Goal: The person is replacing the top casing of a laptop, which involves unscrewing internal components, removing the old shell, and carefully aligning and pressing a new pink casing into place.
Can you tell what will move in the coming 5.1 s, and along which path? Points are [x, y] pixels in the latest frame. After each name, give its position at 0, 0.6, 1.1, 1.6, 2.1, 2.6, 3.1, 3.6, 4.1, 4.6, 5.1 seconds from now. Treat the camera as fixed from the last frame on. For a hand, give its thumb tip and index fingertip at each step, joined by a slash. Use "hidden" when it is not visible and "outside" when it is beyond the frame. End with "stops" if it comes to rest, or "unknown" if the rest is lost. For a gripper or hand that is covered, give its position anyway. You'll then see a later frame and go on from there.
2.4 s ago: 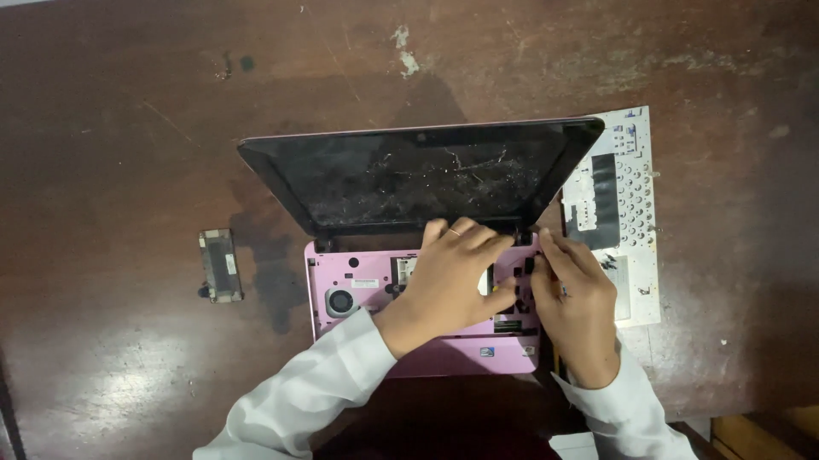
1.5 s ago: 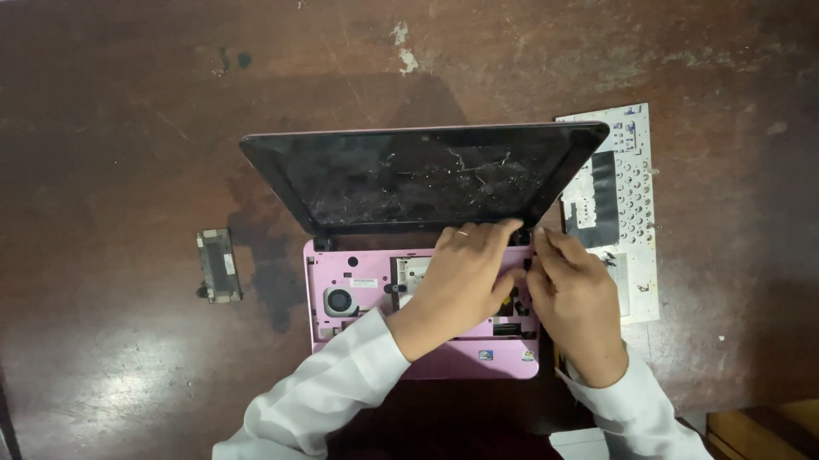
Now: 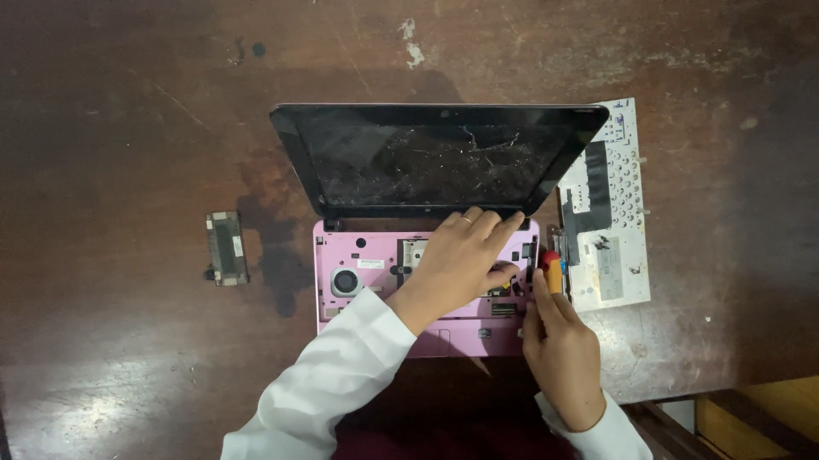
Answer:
left hand: [518, 265]/[518, 214] [513, 261]/[516, 208] [512, 262]/[514, 212] [357, 335]/[335, 257] [338, 365]/[324, 272] [334, 361]/[328, 264] [353, 376]/[332, 234] [354, 374]/[368, 245] [387, 362]/[373, 255] [403, 364]/[399, 235] [406, 361]/[398, 236]
right hand: [534, 308]/[538, 272] [535, 254]/[531, 210] [530, 261]/[527, 223] [518, 344]/[544, 253] [521, 340]/[529, 257] [527, 340]/[502, 227] [528, 342]/[519, 221] [534, 261]/[516, 218] [530, 316]/[485, 226] [518, 347]/[506, 228] [504, 347]/[500, 228]

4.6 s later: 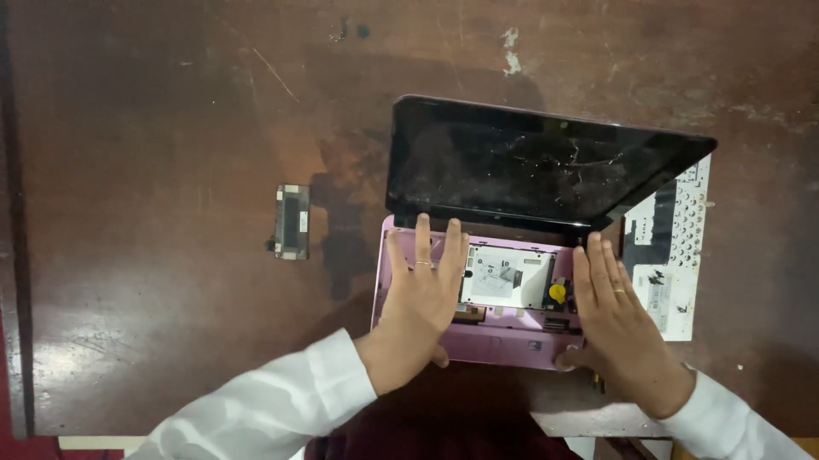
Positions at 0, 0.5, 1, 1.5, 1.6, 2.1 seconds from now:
left hand: [446, 367]/[469, 240] [447, 364]/[467, 241] [518, 373]/[533, 252] [579, 290]/[576, 244] [580, 290]/[578, 247] [573, 282]/[578, 241]
right hand: [556, 367]/[575, 250] [540, 365]/[568, 249] [552, 346]/[596, 242] [601, 245]/[594, 253] [598, 245]/[597, 262] [608, 240]/[601, 249]

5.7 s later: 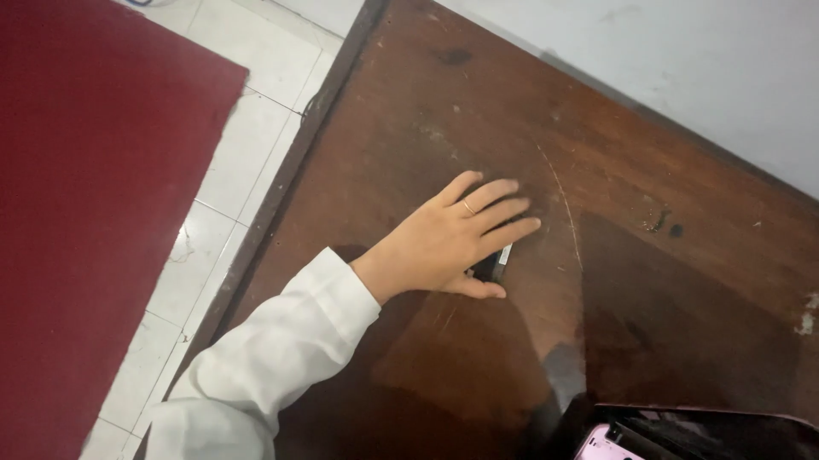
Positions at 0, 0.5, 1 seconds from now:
small gray rectangular laptop component: [489, 259] [507, 340] [540, 423]
left hand: [502, 297]/[532, 224] [523, 382]/[562, 309] [538, 454]/[576, 398]

